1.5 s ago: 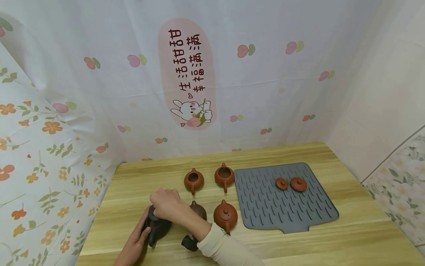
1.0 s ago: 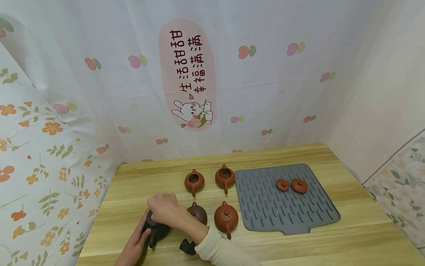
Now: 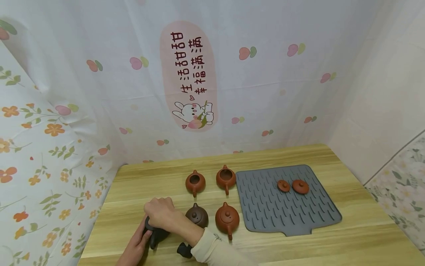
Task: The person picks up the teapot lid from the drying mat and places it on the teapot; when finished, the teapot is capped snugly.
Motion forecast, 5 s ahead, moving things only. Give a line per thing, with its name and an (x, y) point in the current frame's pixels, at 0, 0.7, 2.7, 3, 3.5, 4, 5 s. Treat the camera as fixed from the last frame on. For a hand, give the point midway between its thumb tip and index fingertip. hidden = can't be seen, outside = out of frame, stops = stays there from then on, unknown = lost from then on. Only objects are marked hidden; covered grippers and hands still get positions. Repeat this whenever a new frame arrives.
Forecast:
left hand: (153, 220) (153, 219) (154, 220) (153, 221) (152, 217) (184, 193) (224, 172)

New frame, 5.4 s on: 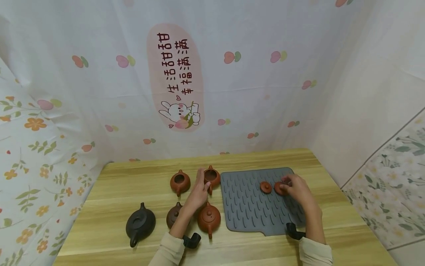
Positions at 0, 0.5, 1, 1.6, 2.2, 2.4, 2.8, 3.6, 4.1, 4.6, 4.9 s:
larger red clay teapot lid: (281, 188) (280, 188) (280, 187) (280, 186) (242, 176) (236, 176) (224, 173) (219, 174) (215, 174) (213, 173) (212, 174)
right hand: (284, 184) (284, 185) (285, 187) (284, 185) (246, 176) (238, 175) (227, 172) (222, 173) (218, 173) (215, 174) (214, 173)

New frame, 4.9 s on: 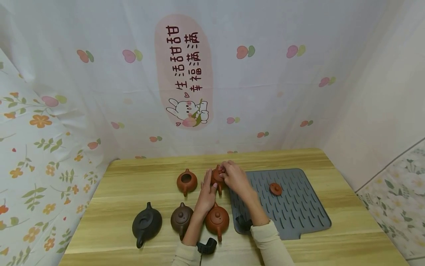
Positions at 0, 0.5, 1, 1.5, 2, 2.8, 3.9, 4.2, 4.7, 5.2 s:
right hand: (222, 174) (222, 173) (221, 173) (220, 172) (221, 173) (221, 173) (222, 174) (227, 172) (261, 169) (276, 181)

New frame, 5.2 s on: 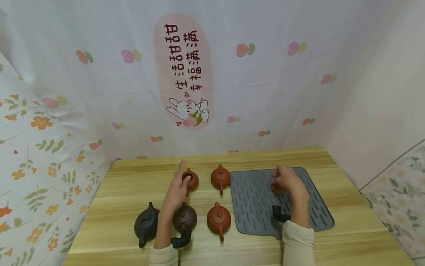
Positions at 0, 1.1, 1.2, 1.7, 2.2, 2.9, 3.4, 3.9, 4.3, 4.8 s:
small red clay teapot lid: (277, 188) (277, 187) (277, 187) (277, 187) (276, 187) (272, 184) (257, 181) (252, 179) (246, 179) (238, 180)
left hand: (190, 169) (183, 178) stops
right hand: (277, 180) (282, 188) (282, 188) (282, 188) (281, 188) (276, 185) (260, 183) (254, 180) (247, 180) (240, 182)

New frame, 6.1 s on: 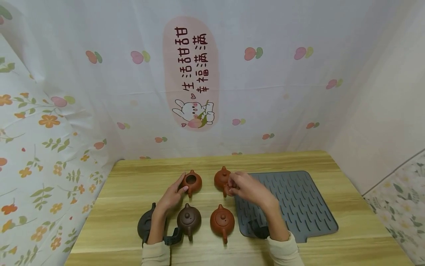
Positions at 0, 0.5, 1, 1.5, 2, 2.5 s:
small red clay teapot lid: (230, 190) (220, 194) (211, 194) (205, 188) (197, 186) (191, 178)
right hand: (231, 191) (222, 197) (214, 194) (207, 188) (199, 186) (194, 180)

